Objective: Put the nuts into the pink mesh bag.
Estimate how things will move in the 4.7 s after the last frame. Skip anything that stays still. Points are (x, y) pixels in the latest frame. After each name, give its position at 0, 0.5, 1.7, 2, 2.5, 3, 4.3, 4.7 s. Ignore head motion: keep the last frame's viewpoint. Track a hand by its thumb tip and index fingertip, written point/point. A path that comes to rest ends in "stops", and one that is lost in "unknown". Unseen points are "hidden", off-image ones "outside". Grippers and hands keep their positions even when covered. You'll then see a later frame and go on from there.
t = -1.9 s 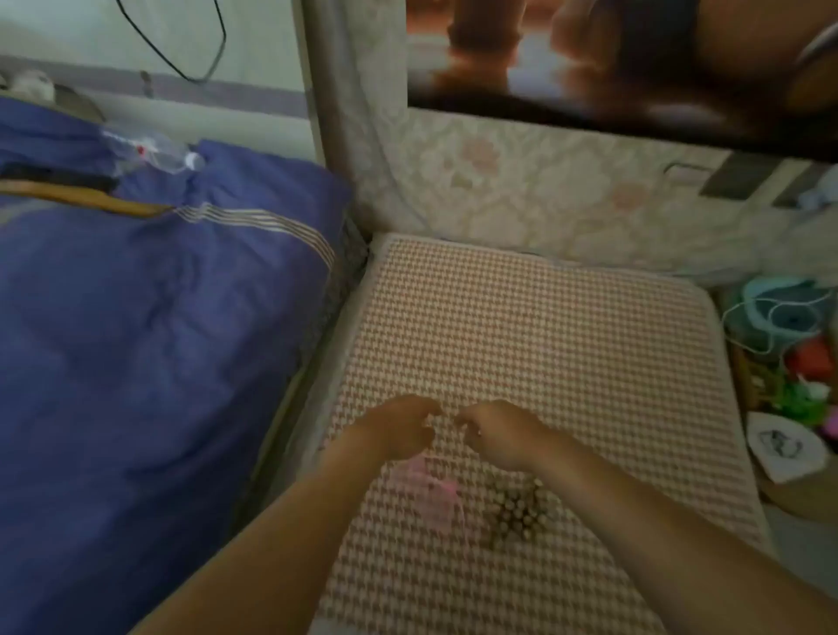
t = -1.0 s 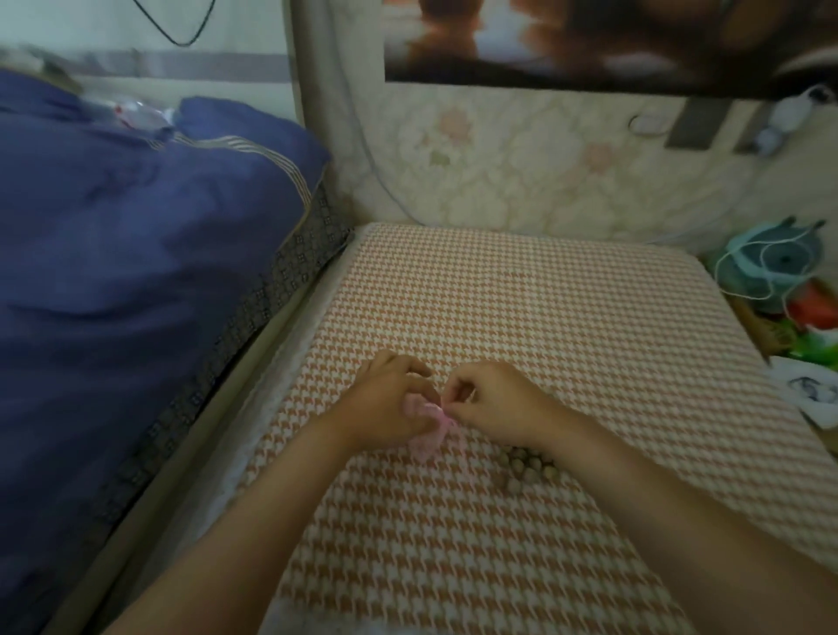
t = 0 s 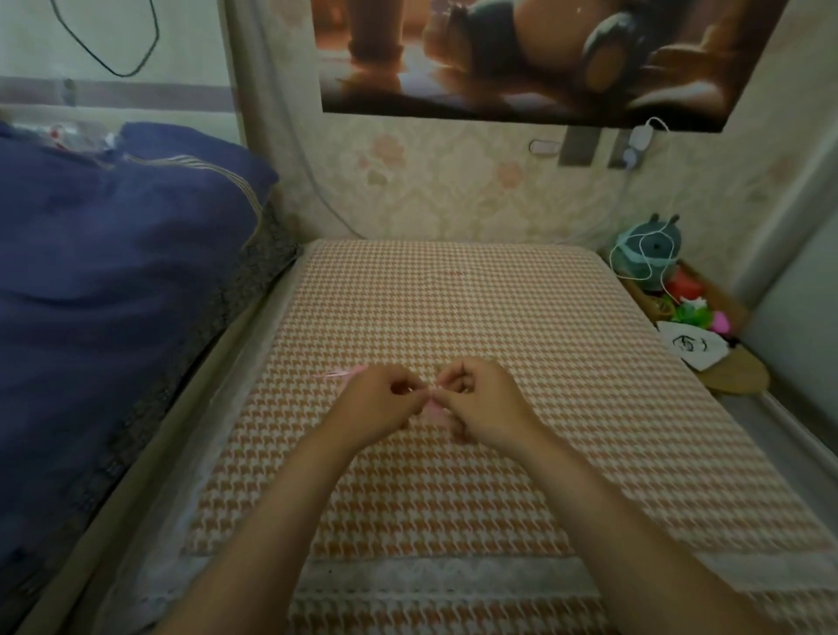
pink mesh drawstring bag: (433, 406) (422, 346) (429, 485) (404, 454) (411, 412) (408, 433) (427, 425) (419, 422)
left hand: (431, 392)/(429, 398) (409, 334)/(417, 329) (429, 444)/(408, 448) (409, 418)/(385, 433) (408, 382)/(408, 395) (409, 404)/(416, 390) (426, 398)/(434, 390) (420, 393)/(432, 385)
right hand: (434, 388)/(438, 386) (431, 342)/(417, 344) (440, 463)/(442, 451) (424, 438)/(428, 430) (459, 386)/(447, 384) (447, 421)/(443, 418) (462, 423)/(472, 427) (458, 370)/(455, 362)

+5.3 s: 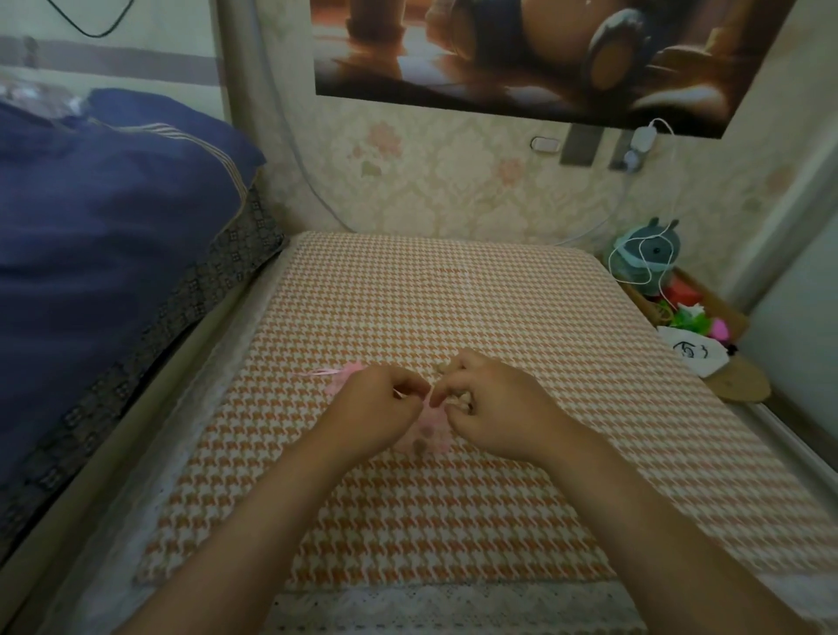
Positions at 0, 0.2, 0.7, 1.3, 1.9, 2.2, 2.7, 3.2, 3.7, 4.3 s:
pink mesh drawstring bag: (426, 431) (428, 434) (431, 422) (428, 430) (441, 427) (501, 440) (525, 452) (528, 432) (530, 430) (520, 428)
left hand: (414, 394)/(432, 387) (427, 396)/(433, 387) (431, 403)/(437, 388) (423, 401)/(446, 393) (434, 401)/(455, 384) (459, 390)/(473, 384) (476, 420)/(483, 424) (532, 387)/(534, 383) (524, 382)/(502, 410) (447, 375)/(463, 374)
right hand: (442, 405)/(427, 404) (442, 405)/(435, 408) (456, 412)/(457, 416) (429, 392)/(426, 386) (462, 413)/(461, 413) (526, 420)/(521, 423) (545, 423)/(540, 424) (531, 400)/(559, 440) (543, 402)/(559, 432) (540, 401)/(525, 392)

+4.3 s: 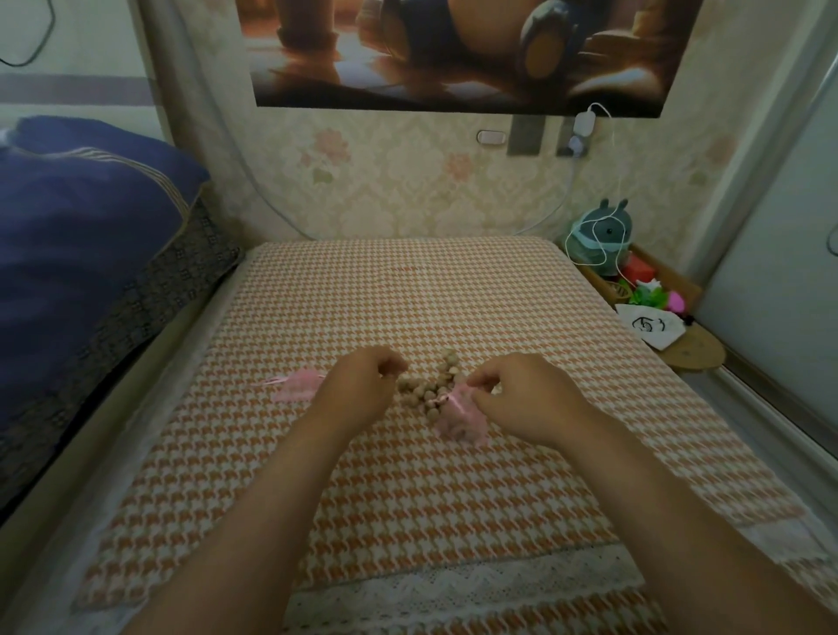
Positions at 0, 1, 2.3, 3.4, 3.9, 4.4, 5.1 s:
pink mesh drawstring bag: (461, 415) (465, 415) (458, 408) (466, 406) (391, 399) (365, 403) (350, 411)
left hand: (391, 371)/(407, 369) (475, 376)/(476, 370) (431, 373)/(427, 370) (465, 375)/(467, 373) (361, 368)/(384, 368) (351, 374)/(363, 366) (341, 374)/(360, 369)
right hand: (476, 386)/(465, 379) (478, 388)/(469, 393) (463, 383)/(452, 373) (475, 382)/(455, 373) (419, 362)/(407, 349) (393, 382)/(387, 373) (339, 380)/(338, 377)

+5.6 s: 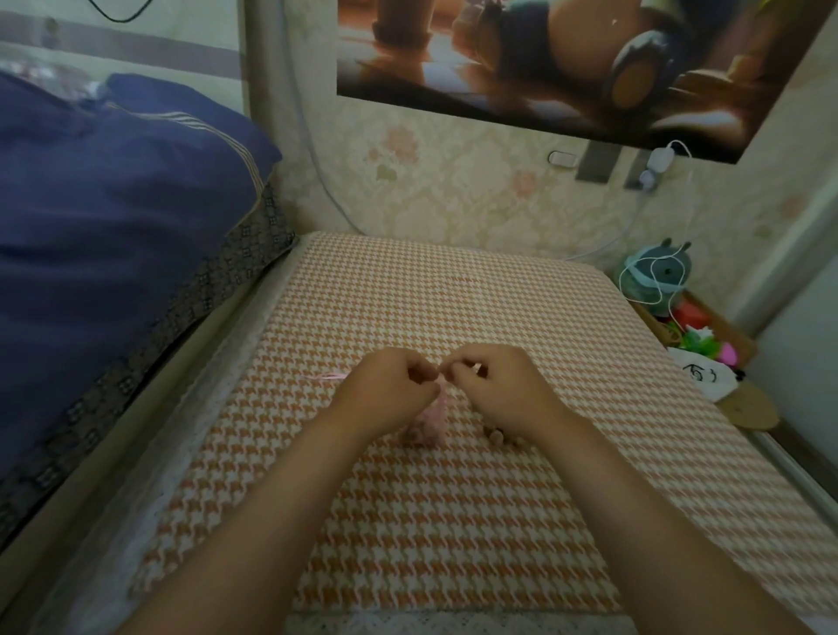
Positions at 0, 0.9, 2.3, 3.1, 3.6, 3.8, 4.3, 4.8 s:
pink mesh drawstring bag: (426, 419) (423, 414) (456, 420) (450, 427) (453, 420) (454, 421) (454, 422) (453, 429)
left hand: (437, 380)/(441, 374) (421, 380)/(432, 373) (453, 389)/(465, 389) (443, 390)/(456, 388) stops
right hand: (454, 362)/(437, 366) (442, 354)/(440, 347) (472, 391)/(462, 384) (446, 395)/(440, 386) (505, 412)/(490, 406) (497, 432)/(494, 426) (489, 423)/(499, 425) (454, 389)/(456, 385)

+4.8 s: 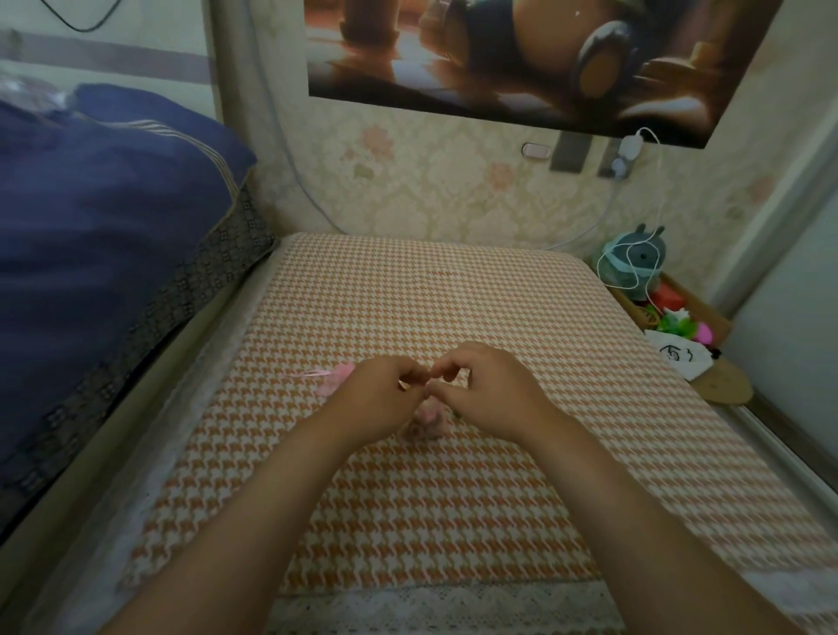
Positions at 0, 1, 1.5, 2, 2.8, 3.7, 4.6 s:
pink mesh drawstring bag: (428, 416) (498, 432) (503, 431) (505, 435) (500, 427) (507, 428) (447, 407)
left hand: (423, 379)/(434, 373) (461, 411)/(476, 403) (491, 374)/(495, 363) (520, 389)/(521, 385) (463, 404)/(476, 405) (510, 384)/(508, 395) (444, 375)/(449, 381)
right hand: (427, 378)/(429, 374) (521, 416)/(501, 419) (529, 416)/(511, 414) (526, 414)/(513, 416) (522, 413)/(510, 418) (521, 407)/(510, 411) (501, 417)/(483, 410)

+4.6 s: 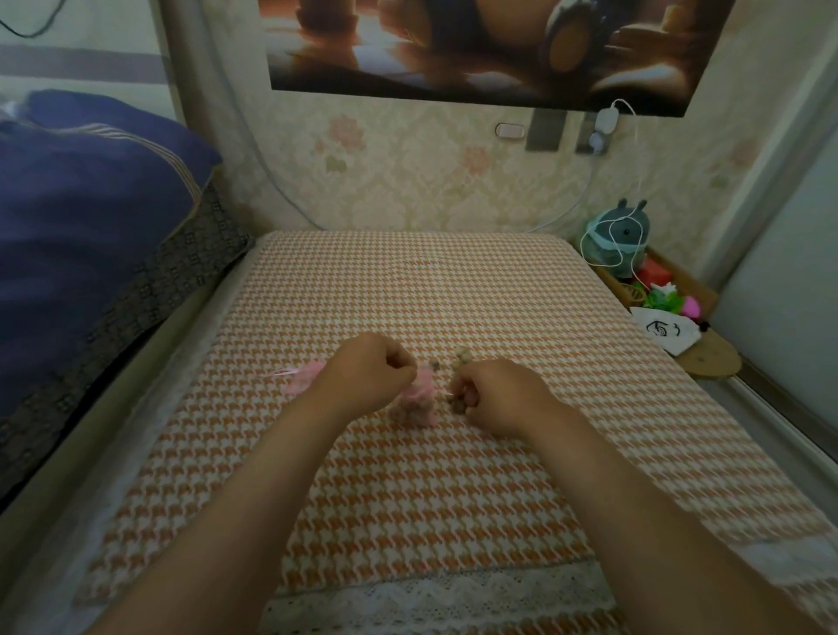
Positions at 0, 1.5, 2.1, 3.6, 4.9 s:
pink mesh drawstring bag: (414, 398) (400, 399) (398, 404) (411, 399) (389, 400)
left hand: (410, 366)/(415, 371) (389, 368)/(403, 369) (385, 368)/(400, 371) (422, 406)/(419, 357) (389, 365)/(383, 383)
right hand: (473, 405)/(455, 399) (457, 403)/(444, 400) (393, 371)/(389, 365) (421, 385)/(412, 376) (430, 361)/(420, 358)

